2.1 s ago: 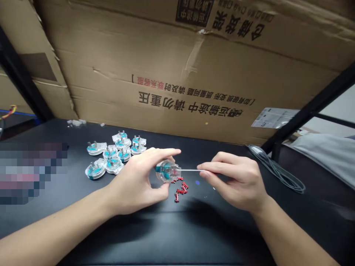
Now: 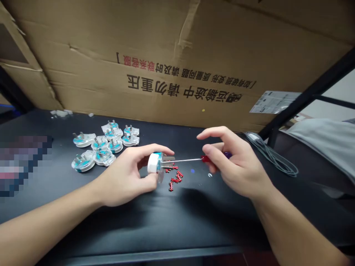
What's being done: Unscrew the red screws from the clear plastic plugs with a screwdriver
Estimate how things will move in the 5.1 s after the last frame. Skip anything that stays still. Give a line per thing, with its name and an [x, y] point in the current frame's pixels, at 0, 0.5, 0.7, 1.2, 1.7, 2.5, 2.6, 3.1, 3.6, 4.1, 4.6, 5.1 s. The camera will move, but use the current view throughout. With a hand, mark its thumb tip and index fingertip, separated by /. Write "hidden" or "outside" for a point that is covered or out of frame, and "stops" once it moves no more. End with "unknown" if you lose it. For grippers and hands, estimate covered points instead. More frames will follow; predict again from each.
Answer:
clear plug with teal insert and white cover: [156, 164] [146, 148] [161, 161] [171, 171] [172, 185] [166, 160] [163, 160] [152, 167] [158, 170] [154, 176] [158, 173] [161, 172]
screwdriver with red and purple handle: [204, 159] [205, 139] [190, 167] [204, 151] [198, 145] [195, 162] [199, 157] [189, 160] stops
red clamp with screws: hidden hidden hidden [186, 154] [187, 159] [160, 144] [167, 141] [159, 150] [160, 146] [163, 152] stops
left hand: [161, 177]/[175, 159] [154, 155]/[156, 143] [167, 164]/[168, 154] [176, 197]/[188, 173] [177, 185]/[188, 168] [164, 170]/[170, 143] [163, 162]/[169, 136] [151, 138]/[169, 144] [155, 143]/[165, 147] [158, 145]/[167, 145] [161, 152]/[168, 142] [162, 150]/[166, 145]
right hand: [203, 149]/[200, 139] [196, 151]/[194, 151] [173, 174]/[177, 160] [189, 150]/[184, 154] [186, 149]/[184, 161] [177, 182]/[182, 164] [186, 160]/[182, 164] [183, 158]/[174, 164] [181, 162]/[173, 168] [182, 160]/[175, 170] [184, 159]/[180, 172] [184, 161]/[181, 176]

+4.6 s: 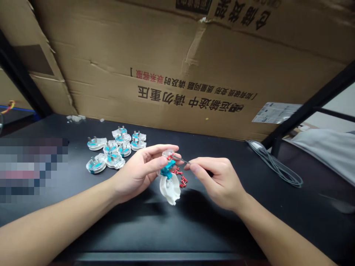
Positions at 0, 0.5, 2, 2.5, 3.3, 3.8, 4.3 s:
clear plug with teal insert and white cover: [169, 176] [172, 175] [167, 163] [168, 156] [173, 165] [171, 164] [169, 163]
screwdriver with red and purple handle: [195, 166] [196, 167] [204, 167] [212, 159] [206, 157] [202, 163] [209, 159]
red clamp with screws: [170, 157] [171, 156] [174, 162] [169, 153] stops
left hand: [173, 157]/[178, 148] [173, 155]/[176, 151] [177, 175]/[177, 160] [175, 163]/[174, 147] [173, 155]/[179, 152] [175, 162]/[177, 156] [174, 161]/[174, 160]
right hand: [191, 165]/[186, 177] [191, 166]/[188, 180] [205, 163]/[209, 165] [210, 160]/[222, 145] [205, 155]/[203, 162] [198, 160]/[200, 170] [211, 152]/[209, 149]

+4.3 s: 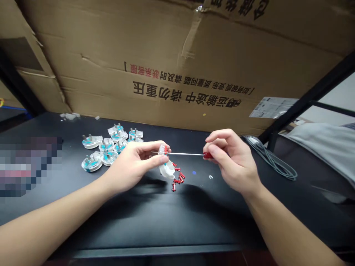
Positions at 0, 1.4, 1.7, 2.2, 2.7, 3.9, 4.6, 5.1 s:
clear plug with teal insert and white cover: [165, 160] [162, 151] [163, 152] [167, 155] [166, 160] [165, 154] [162, 152] [162, 154]
screwdriver with red and purple handle: [205, 155] [201, 153] [199, 153] [200, 153] [200, 159] [206, 152] [204, 151] [193, 156]
red clamp with screws: [166, 149] [162, 145] [163, 146] [166, 151] [170, 159] [167, 150] [166, 147] [168, 153]
left hand: [170, 158]/[171, 157] [168, 155]/[166, 146] [169, 156]/[167, 146] [172, 161]/[172, 151] [172, 168]/[173, 161] [168, 160]/[170, 152] [167, 158]/[169, 150] [169, 162]/[169, 152]
right hand: [208, 148]/[205, 145] [200, 155]/[196, 151] [198, 154]/[191, 154] [198, 154]/[193, 155] [195, 157]/[197, 169] [207, 150]/[213, 133] [202, 154]/[210, 136] [193, 156]/[187, 159]

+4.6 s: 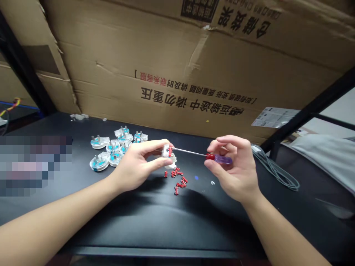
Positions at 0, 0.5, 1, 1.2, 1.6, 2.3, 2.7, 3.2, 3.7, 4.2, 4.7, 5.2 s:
clear plug with teal insert and white cover: [169, 155] [168, 157] [176, 174] [177, 175] [178, 176] [178, 175] [179, 177] [161, 149] [137, 133] [141, 132] stops
screwdriver with red and purple handle: [207, 156] [196, 161] [197, 166] [197, 166] [188, 170] [192, 169] [190, 169] [185, 194] [187, 154] [188, 150] stops
red clamp with screws: [170, 151] [172, 156] [181, 174] [182, 174] [182, 174] [182, 175] [184, 178] [175, 200] [171, 185] stops
left hand: [173, 161]/[174, 153] [175, 165]/[174, 156] [177, 181]/[184, 164] [177, 182]/[185, 166] [178, 182]/[184, 170] [177, 180]/[185, 169] [179, 182]/[188, 171] [166, 147]/[164, 141] [151, 150]/[155, 148] [153, 147]/[156, 144] [159, 157]/[161, 150] [159, 157]/[161, 150]
right hand: [206, 159]/[214, 142] [197, 161]/[191, 164] [182, 169]/[180, 178] [181, 172]/[183, 176] [181, 172]/[181, 184] [181, 175]/[181, 182] [183, 175]/[182, 184] [175, 204]/[173, 197] [185, 154]/[179, 153] [190, 154]/[186, 149] [186, 154]/[187, 145] [188, 153]/[189, 149]

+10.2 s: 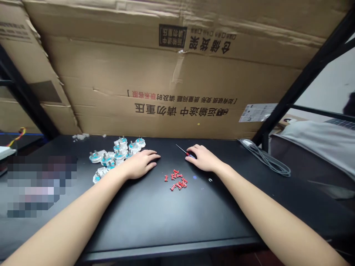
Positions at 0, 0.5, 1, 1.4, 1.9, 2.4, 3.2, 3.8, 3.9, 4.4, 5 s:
clear plug with teal insert and white cover: hidden hidden hidden hidden hidden [133, 147] [151, 160] [159, 154] [149, 142] [154, 151] [159, 151]
left hand: [156, 162]/[160, 157] [157, 163]/[160, 158] [157, 163]/[160, 158] [157, 163]/[160, 158] [156, 163]/[160, 158] [142, 149]/[140, 145] [154, 164]/[155, 158] [159, 149]/[159, 148] [151, 138]/[151, 137] [158, 146]/[156, 144] [162, 150]/[161, 144]
right hand: [186, 157]/[186, 153] [186, 158]/[186, 153] [186, 158]/[186, 153] [186, 158]/[187, 154] [186, 158]/[186, 154] [186, 158]/[187, 154] [171, 175]/[165, 172] [172, 167]/[166, 157] [173, 167]/[167, 162] [166, 180]/[163, 183] [166, 180]/[166, 182]

